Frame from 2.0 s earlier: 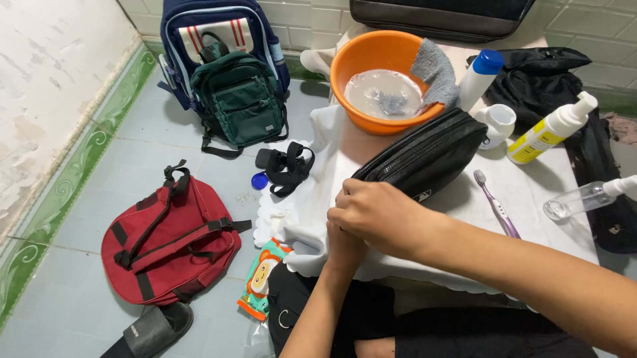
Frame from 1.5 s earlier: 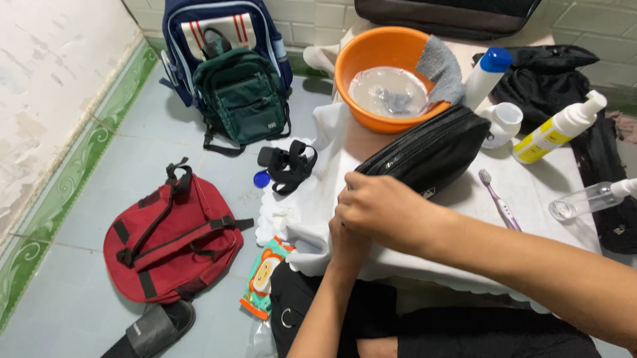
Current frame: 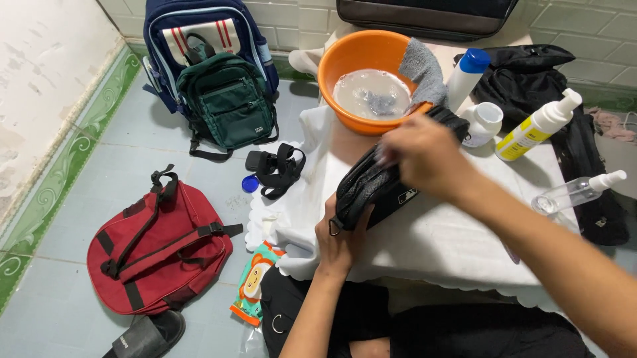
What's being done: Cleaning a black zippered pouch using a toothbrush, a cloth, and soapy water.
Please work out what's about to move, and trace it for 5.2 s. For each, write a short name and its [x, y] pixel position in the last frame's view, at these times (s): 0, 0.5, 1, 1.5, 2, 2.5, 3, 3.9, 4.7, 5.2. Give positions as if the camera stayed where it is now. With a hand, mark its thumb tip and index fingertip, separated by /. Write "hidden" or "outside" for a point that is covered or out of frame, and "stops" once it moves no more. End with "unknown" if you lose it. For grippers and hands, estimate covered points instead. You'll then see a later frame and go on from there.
black zippered pouch: [398, 171] [400, 164] [399, 165] [404, 168] [405, 168] [404, 167] [403, 170] [405, 168] [399, 177] [383, 183]
small pink and grey cloth: [382, 155] [360, 173] [357, 173] [458, 113] [464, 110] [373, 171] [431, 160] [415, 241] [482, 193] [493, 215]
left hand: [374, 201]/[343, 191] [373, 201]/[342, 191] [372, 203]/[341, 193] [371, 208]/[346, 189] [372, 209]/[346, 190] [372, 204]/[345, 193] [368, 212]/[347, 192] [368, 215]/[345, 188] [359, 218]/[337, 191] [357, 187]/[291, 147]
right hand: [397, 146]/[391, 161] [368, 167]/[364, 181] [365, 158]/[366, 180] [476, 112]/[460, 110] [460, 111]/[458, 105] [378, 179]/[372, 170] [405, 167]/[404, 164] [402, 227]/[380, 189] [483, 163]/[476, 148] [476, 189]/[479, 183]

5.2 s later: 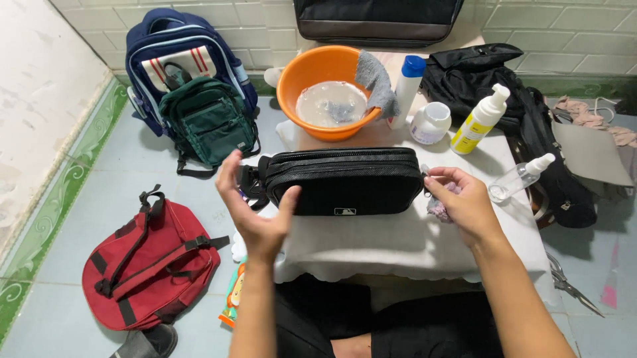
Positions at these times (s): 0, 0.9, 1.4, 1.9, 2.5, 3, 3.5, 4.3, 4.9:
black zippered pouch: [343, 182] [350, 181] [358, 186] [355, 187] [355, 188] [351, 190] [352, 203] [350, 193] [357, 183]
small pink and grey cloth: [442, 202] [452, 219] [455, 224] [440, 228] [451, 233] [429, 227] [461, 217] [472, 203] [452, 224]
left hand: [301, 186]/[238, 156] [420, 162]/[421, 167] [274, 167]/[268, 168] [403, 164]/[405, 142] [308, 135]/[298, 150] [378, 180]/[376, 178] [389, 203]/[404, 182] [428, 205]/[436, 167] [439, 170]/[433, 166]
right hand: [424, 180]/[429, 174] [435, 202]/[440, 193] [444, 206]/[446, 196] [438, 210]/[426, 193] [447, 211]/[427, 191] [421, 202]/[418, 190] [443, 199]/[441, 186] [451, 182]/[458, 172] [442, 210]/[439, 190]

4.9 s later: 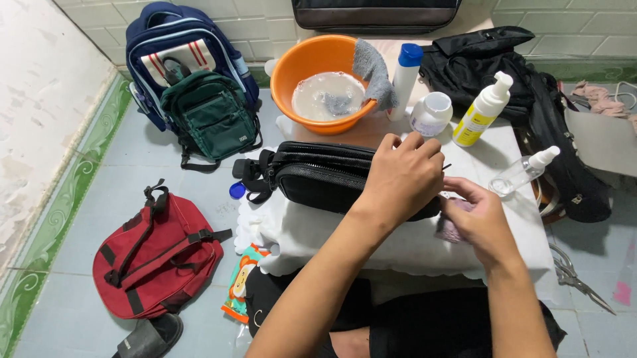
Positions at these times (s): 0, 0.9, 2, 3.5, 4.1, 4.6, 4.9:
small pink and grey cloth: [453, 223] [443, 206] [443, 216] [429, 200] [433, 203] [435, 188] [467, 190]
left hand: [438, 167]/[431, 163] [435, 175]/[432, 178] [276, 146]/[278, 148] [333, 152]/[335, 142] [338, 167]/[340, 165] [341, 160]/[334, 170] [344, 159]/[335, 160]
right hand: [443, 208]/[440, 187] [418, 200]/[422, 199] [429, 210]/[420, 153] [410, 163]/[410, 159] [400, 179]/[403, 169] [407, 175]/[410, 181] [463, 150]/[466, 148]

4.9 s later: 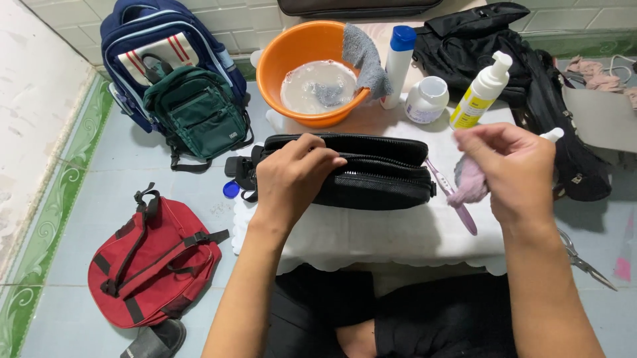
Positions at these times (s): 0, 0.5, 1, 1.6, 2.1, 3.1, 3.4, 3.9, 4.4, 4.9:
black zippered pouch: [348, 172] [352, 165] [349, 168] [346, 169] [352, 164] [365, 168] [363, 169] [365, 173] [351, 169] [364, 169]
small pink and grey cloth: [470, 180] [479, 193] [455, 135] [395, 126] [463, 135] [281, 185] [356, 163] [298, 143] [360, 126] [279, 163]
left hand: [339, 155]/[329, 157] [340, 131]/[343, 122] [339, 125]/[340, 122] [337, 131]/[338, 118] [308, 153]/[297, 119] [327, 191]/[277, 169] [330, 196]/[281, 167] [323, 196]/[285, 171] [319, 194]/[283, 174] [323, 194]/[281, 179]
right hand: [463, 138]/[467, 137] [499, 155]/[469, 159] [456, 140]/[462, 112] [397, 127]/[390, 117] [465, 136]/[466, 120] [272, 189]/[247, 184] [380, 167]/[348, 155] [306, 145]/[280, 132] [390, 128]/[347, 123] [291, 159]/[266, 162]

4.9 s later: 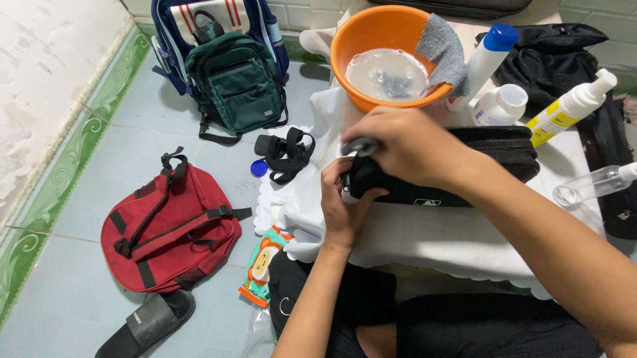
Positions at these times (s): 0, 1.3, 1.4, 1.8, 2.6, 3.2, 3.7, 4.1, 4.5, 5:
black zippered pouch: [441, 169] [451, 159] [449, 155] [447, 162] [444, 166] [443, 165] [457, 158] [458, 159] [456, 159] [462, 157]
small pink and grey cloth: [361, 146] [346, 191] [344, 196] [364, 171] [564, 184] hidden hidden hidden [388, 140] [404, 152]
left hand: [386, 187]/[346, 164] [343, 179]/[343, 166] [338, 185]/[345, 169] [349, 179]/[335, 179] [341, 187]/[331, 182] [352, 191]/[341, 174] [370, 191]/[355, 177] [360, 182]/[342, 185] [365, 186]/[342, 160] [365, 187]/[371, 178]
right hand: [373, 144]/[350, 142] [357, 189]/[355, 180] [347, 181]/[352, 180] [367, 165]/[373, 165] [551, 157]/[565, 156] [339, 166]/[339, 159] [356, 165]/[354, 158] [351, 162]/[354, 157] [344, 167]/[349, 163] [357, 161]/[355, 162]

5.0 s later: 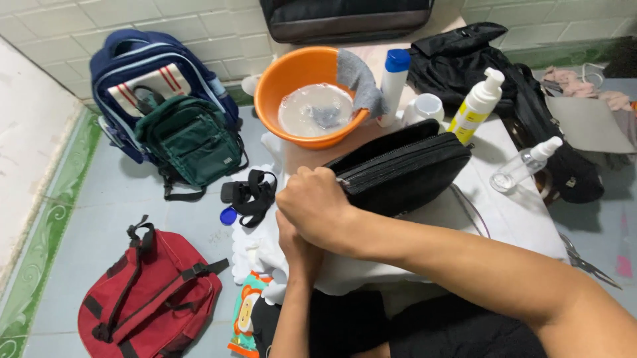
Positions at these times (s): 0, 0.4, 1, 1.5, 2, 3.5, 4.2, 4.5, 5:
black zippered pouch: [396, 173] [385, 168] [377, 188] [373, 191] [375, 198] [372, 201] [371, 198] [370, 200] [366, 195]
small pink and grey cloth: [341, 182] [328, 184] [457, 123] [455, 144] [460, 171] [498, 254] [507, 145] [355, 78] [314, 108]
left hand: [321, 220]/[324, 210] [314, 216]/[320, 211] [313, 227]/[308, 208] [303, 226]/[309, 208] [301, 229]/[294, 204] [293, 224]/[296, 219] [296, 221]/[288, 206] [295, 225]/[286, 209] [318, 226]/[285, 205]
right hand: [302, 201]/[299, 203] [295, 193]/[288, 194] [450, 117]/[464, 123] [440, 140]/[456, 129] [448, 159]/[450, 165] [477, 232]/[487, 205] [499, 150]/[529, 108] [377, 102]/[381, 28] [489, 119]/[541, 69]

